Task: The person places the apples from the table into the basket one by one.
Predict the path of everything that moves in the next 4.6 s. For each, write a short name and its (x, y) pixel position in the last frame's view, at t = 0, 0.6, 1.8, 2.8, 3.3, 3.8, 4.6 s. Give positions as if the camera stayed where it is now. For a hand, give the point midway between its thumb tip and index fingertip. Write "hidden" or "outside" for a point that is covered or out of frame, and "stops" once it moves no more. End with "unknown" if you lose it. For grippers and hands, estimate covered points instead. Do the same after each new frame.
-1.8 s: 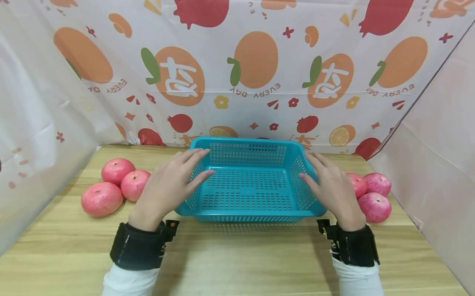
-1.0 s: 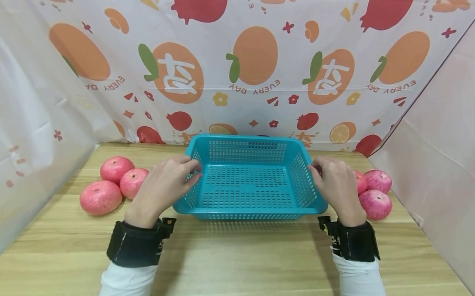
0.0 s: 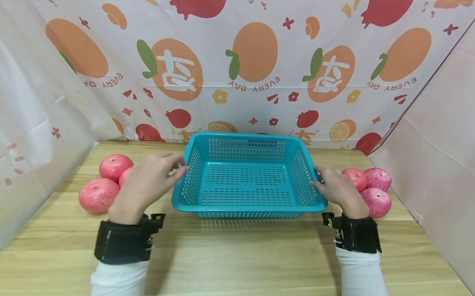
red apple: (130, 179) (130, 179) (140, 182) (146, 186) (147, 184) (147, 180) (148, 166)
left hand: (173, 169) (132, 161) (138, 178) (141, 182) (144, 184) (142, 178) (140, 164)

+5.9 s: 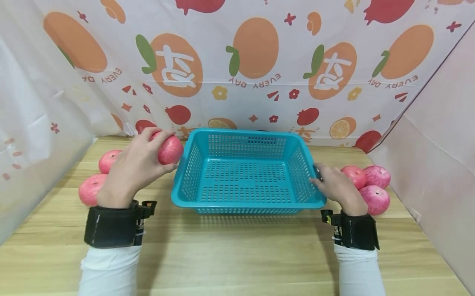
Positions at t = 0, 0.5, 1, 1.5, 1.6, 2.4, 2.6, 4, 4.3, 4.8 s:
red apple: (168, 150) (178, 143) (190, 142) (200, 139) (202, 139) (213, 139) (215, 140) (217, 150) (217, 151) (217, 155)
left hand: (161, 150) (171, 146) (182, 144) (192, 142) (194, 142) (207, 142) (209, 142) (210, 152) (210, 153) (210, 156)

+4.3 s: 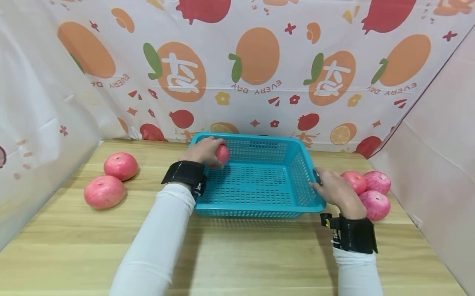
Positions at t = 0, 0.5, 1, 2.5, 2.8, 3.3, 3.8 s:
red apple: (219, 154) (219, 158) (218, 161) stops
left hand: (212, 156) (212, 159) (209, 162) (210, 162) (210, 161) (212, 160) (212, 145)

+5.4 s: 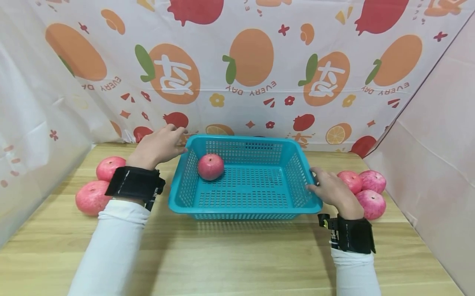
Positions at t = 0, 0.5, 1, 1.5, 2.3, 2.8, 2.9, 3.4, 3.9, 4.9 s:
red apple: (112, 169) (112, 169) (112, 169) (112, 169) (112, 169) (112, 169) (112, 169) hidden hidden (131, 173)
left hand: (173, 141) (166, 145) (157, 149) (148, 155) (138, 161) (132, 162) (131, 161) (125, 163) (120, 166) (124, 169)

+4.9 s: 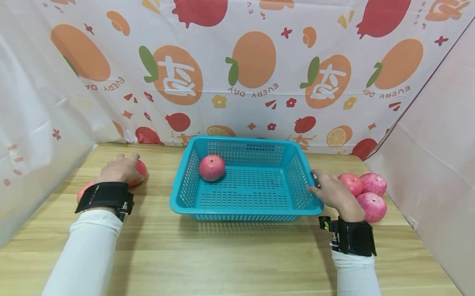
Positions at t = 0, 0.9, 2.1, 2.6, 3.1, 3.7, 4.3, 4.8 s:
red apple: (133, 173) (133, 172) (138, 167) (143, 158) (147, 156) (149, 152) (152, 143) (157, 139)
left hand: (126, 169) (129, 170) (132, 163) (135, 154) (140, 153) (142, 150) (147, 142) (152, 138)

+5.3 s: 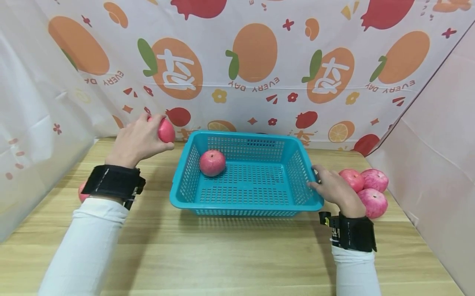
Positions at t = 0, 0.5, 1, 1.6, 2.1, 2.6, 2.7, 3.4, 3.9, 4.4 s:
red apple: (161, 132) (170, 129) (177, 129) (187, 129) (192, 128) (198, 128) (199, 128) (209, 129) (218, 130) (224, 132)
left hand: (155, 131) (164, 128) (171, 129) (180, 128) (185, 127) (191, 128) (192, 128) (202, 129) (211, 131) (217, 133)

